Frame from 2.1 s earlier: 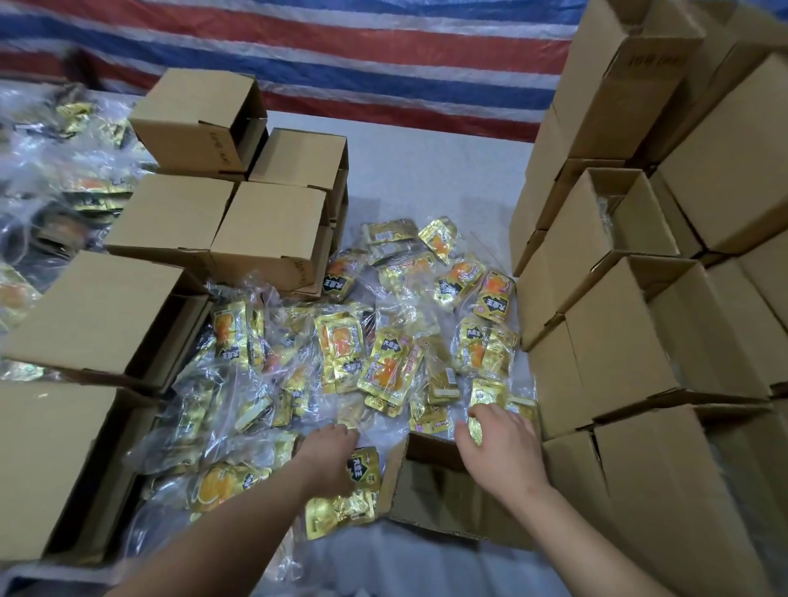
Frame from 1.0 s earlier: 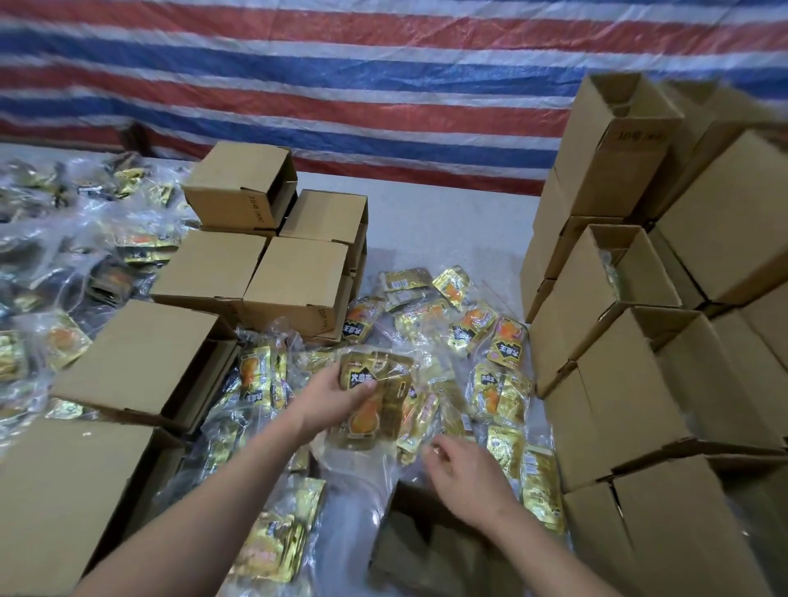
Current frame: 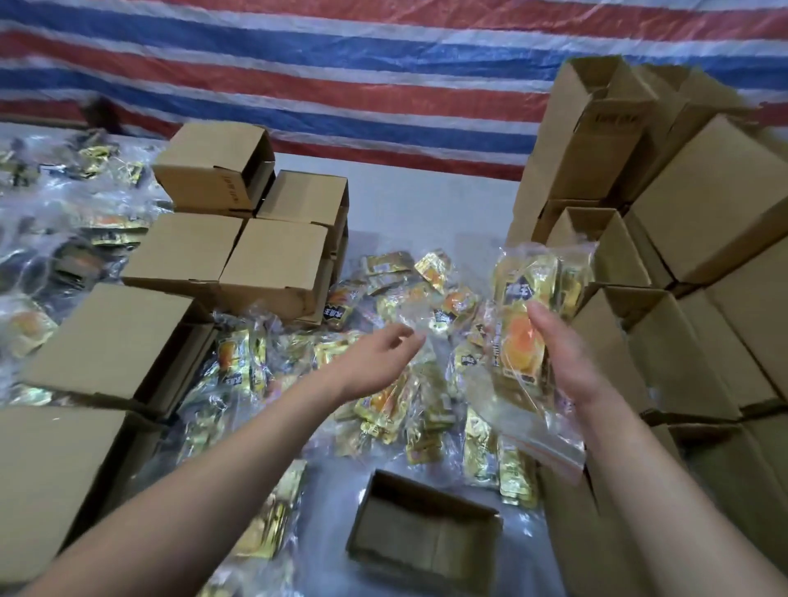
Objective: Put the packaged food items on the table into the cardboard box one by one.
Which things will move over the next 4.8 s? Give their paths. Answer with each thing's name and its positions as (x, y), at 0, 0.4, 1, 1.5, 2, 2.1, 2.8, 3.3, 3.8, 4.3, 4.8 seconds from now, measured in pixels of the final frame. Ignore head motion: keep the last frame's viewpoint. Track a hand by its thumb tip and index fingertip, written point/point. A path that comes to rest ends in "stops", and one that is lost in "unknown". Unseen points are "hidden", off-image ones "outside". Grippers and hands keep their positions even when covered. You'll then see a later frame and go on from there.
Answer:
small cardboard box: (425, 532) (425, 532) (416, 506) (408, 498) (397, 492) (398, 488) (402, 495) stops
clear bag of gold snack packets: (529, 338) (398, 499) (392, 516) (394, 509) (380, 498) (377, 498) (392, 504) stops
clear bag of gold snack packets: (265, 428) (265, 428) (265, 428) (265, 428) (265, 428) (265, 428) (258, 428) (249, 405) (332, 274) (410, 278) (477, 351)
left hand: (426, 331)/(420, 331) (392, 464)/(385, 485) (399, 461)/(395, 471) (390, 458)/(390, 461) (380, 443)/(379, 446) (380, 443)/(378, 444) (284, 448)/(242, 418) (234, 407)/(240, 385) (320, 236)/(352, 237) (414, 227)/(452, 249) (400, 311)/(399, 299)
right hand: (529, 308)/(499, 305) (399, 533)/(391, 471) (388, 542)/(388, 489) (383, 515)/(389, 521) (398, 478)/(401, 497) (395, 479)/(400, 497) (387, 421)/(377, 418) (372, 415)/(362, 409) (301, 331)/(371, 228) (368, 316)/(433, 205) (432, 347)/(451, 303)

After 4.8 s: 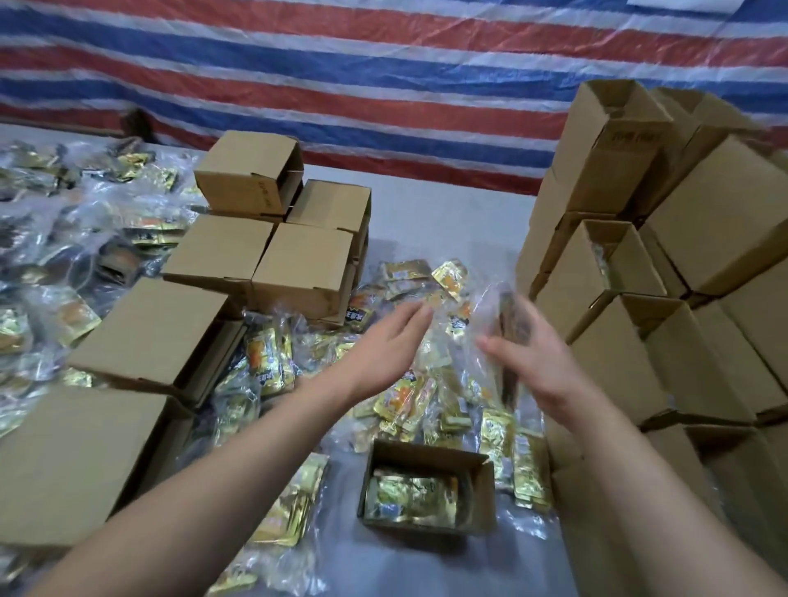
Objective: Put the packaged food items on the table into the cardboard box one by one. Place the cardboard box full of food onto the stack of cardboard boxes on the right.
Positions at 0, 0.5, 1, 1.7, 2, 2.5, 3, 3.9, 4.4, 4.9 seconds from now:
small cardboard box: (425, 490) (423, 489) (425, 485) (425, 489) (424, 492) (460, 353) (575, 233) (640, 230) (626, 238) (630, 237)
clear bag of gold snack packets: (505, 345) (404, 480) (398, 487) (660, 201) stops
left hand: (432, 307)/(427, 299) (387, 433)/(384, 443) (390, 432)/(384, 445) (390, 431)/(391, 446) (391, 433)/(392, 449) (442, 302)/(401, 307) (573, 200)/(555, 194) (671, 178)/(658, 194) (665, 177)/(637, 195) (665, 154)/(624, 180)
right hand: (463, 340)/(480, 301) (387, 490)/(388, 447) (388, 493)/(388, 463) (445, 428)/(440, 419) (451, 452)/(447, 450) (508, 335)/(510, 347) (661, 212)/(668, 231) (739, 175)/(746, 172) (728, 168)/(732, 178) (739, 142)/(740, 158)

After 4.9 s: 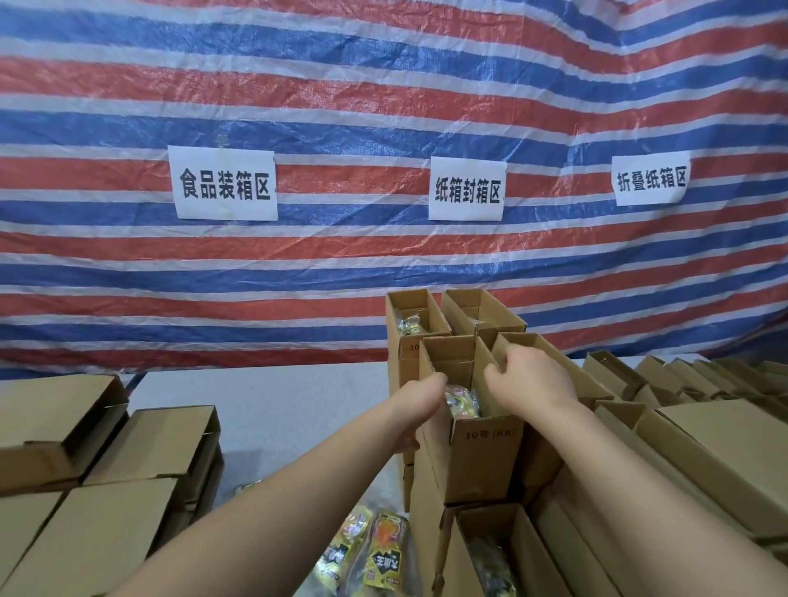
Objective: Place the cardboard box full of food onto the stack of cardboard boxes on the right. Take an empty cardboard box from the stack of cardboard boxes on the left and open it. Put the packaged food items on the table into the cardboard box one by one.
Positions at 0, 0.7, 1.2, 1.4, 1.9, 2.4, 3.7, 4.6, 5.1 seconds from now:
small cardboard box: (470, 418) (469, 398) stops
small cardboard box: (55, 428) (55, 428) (47, 425) (52, 426) (76, 376) (201, 462) outside stops
left hand: (444, 373)/(429, 388) (67, 443)/(87, 453) (82, 438)/(45, 423) (83, 441)/(51, 413) (2, 341)/(34, 331) (120, 405)/(151, 403) outside outside (171, 576)/(155, 528)
right hand: (491, 359)/(498, 371) (200, 385)/(206, 371) (108, 403)/(142, 355) (109, 410)/(137, 372) (109, 334)/(129, 294) (228, 395)/(227, 400) outside outside outside/(146, 567)

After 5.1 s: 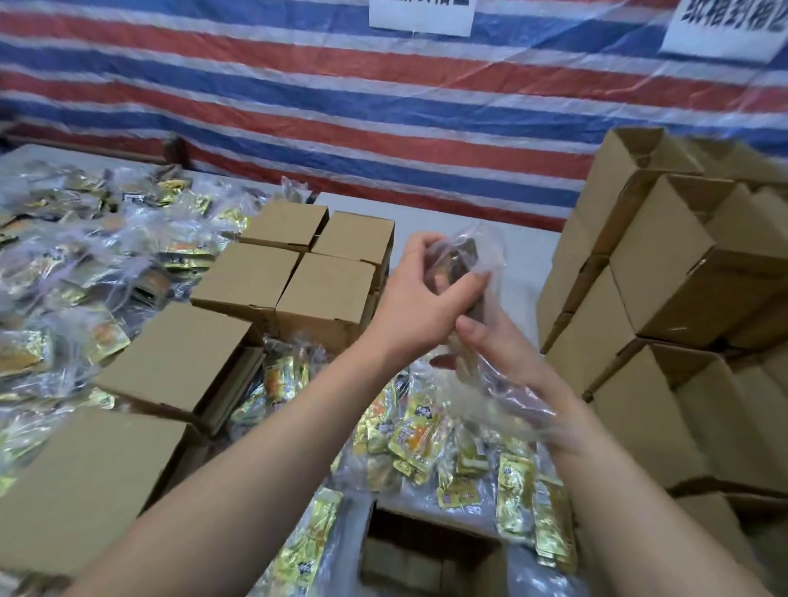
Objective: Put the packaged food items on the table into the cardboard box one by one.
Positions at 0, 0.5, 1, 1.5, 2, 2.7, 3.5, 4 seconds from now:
small cardboard box: (433, 554) (430, 563) (421, 560) (425, 552) (429, 541) (432, 532) (434, 548) (434, 548)
clear bag of gold snack packets: (474, 314) (474, 498) (418, 533) (410, 555) (408, 551) (403, 538) (424, 553) (424, 553)
left hand: (486, 273)/(458, 246) (408, 510)/(403, 480) (407, 487)/(406, 497) (399, 486)/(400, 501) (397, 482)/(397, 499) (405, 475)/(406, 489) (287, 441)/(254, 428) (275, 455)/(258, 445)
right hand: (438, 316)/(436, 277) (450, 509)/(445, 492) (417, 548)/(396, 509) (394, 567)/(409, 579) (392, 542)/(394, 529) (417, 532)/(420, 555) (438, 457)/(436, 439) (444, 455)/(438, 454)

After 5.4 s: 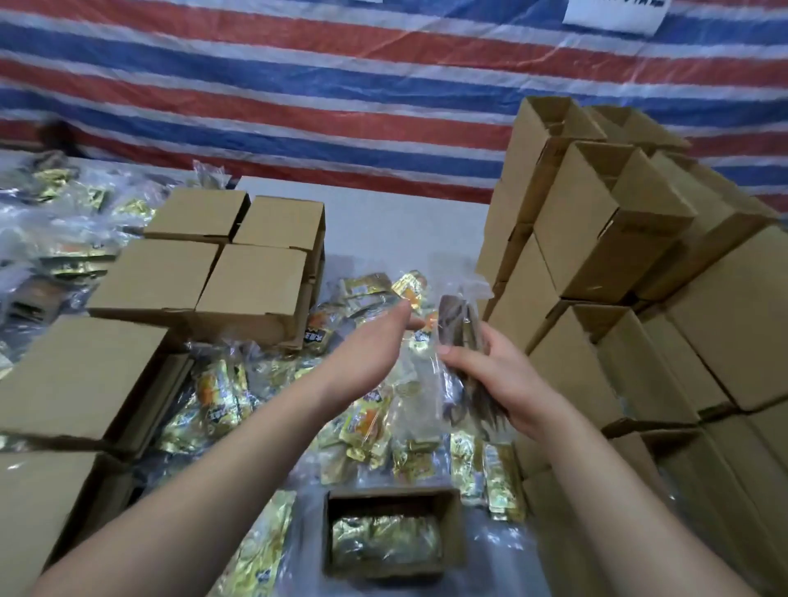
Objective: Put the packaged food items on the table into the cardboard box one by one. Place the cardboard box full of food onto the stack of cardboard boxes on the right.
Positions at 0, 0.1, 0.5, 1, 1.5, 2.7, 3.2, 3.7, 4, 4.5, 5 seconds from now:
small cardboard box: (392, 533) (392, 533) (386, 532) (391, 530) (391, 527) (422, 415) (602, 297) (690, 316) (668, 328) (655, 332) (657, 337)
clear bag of gold snack packets: (464, 357) (450, 393) (360, 514) (359, 517) (364, 518) outside stops
left hand: (402, 299)/(429, 317) (378, 363)/(388, 365) (350, 473)/(355, 482) (354, 467)/(357, 486) (350, 467)/(347, 494) (401, 390)/(352, 391) (595, 283)/(606, 300) (738, 285)/(727, 299) (723, 298)/(703, 311) (703, 303)/(691, 315) (722, 253)/(642, 281)
right hand: (431, 353)/(436, 327) (420, 401)/(434, 352) (394, 537)/(377, 495) (369, 552)/(368, 510) (377, 518)/(385, 546) (455, 397)/(455, 401) (690, 260)/(698, 282) outside/(777, 262) (773, 293)/(750, 279) (762, 302)/(749, 277) (750, 286)/(765, 275)

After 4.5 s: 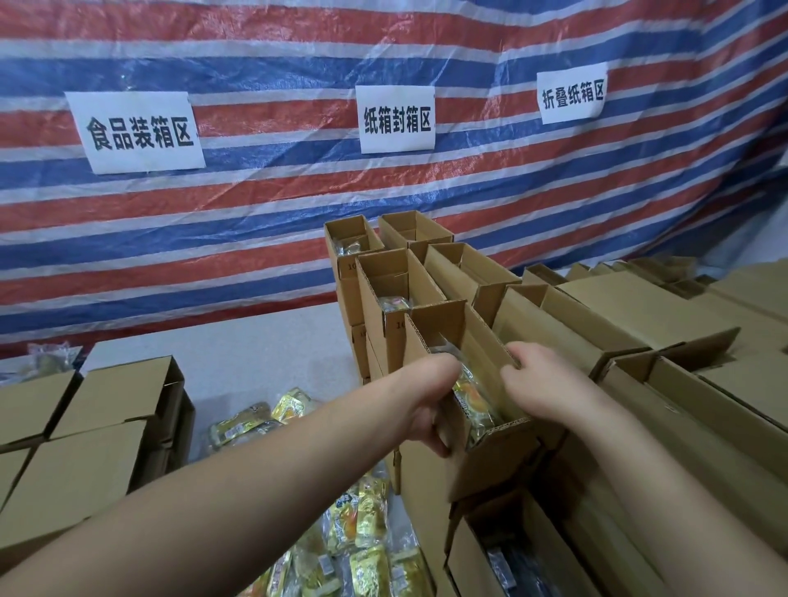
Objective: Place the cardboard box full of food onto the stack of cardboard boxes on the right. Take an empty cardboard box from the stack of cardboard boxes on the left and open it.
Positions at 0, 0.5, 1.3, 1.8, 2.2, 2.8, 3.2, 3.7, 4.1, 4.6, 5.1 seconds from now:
small cardboard box: (474, 399) (481, 401) (475, 396) (477, 397) (478, 402) (443, 389) stops
left hand: (461, 380)/(461, 391) (452, 338)/(429, 366) (453, 368)/(448, 377) (454, 343)/(429, 367) (391, 324)/(391, 351) (87, 395)/(116, 405) outside outside outside outside outside
right hand: (504, 363)/(499, 340) (491, 353)/(510, 334) (498, 340)/(493, 317) (477, 339)/(491, 314) (426, 308)/(436, 289) (135, 365)/(140, 354) (46, 479)/(63, 447) outside outside outside outside

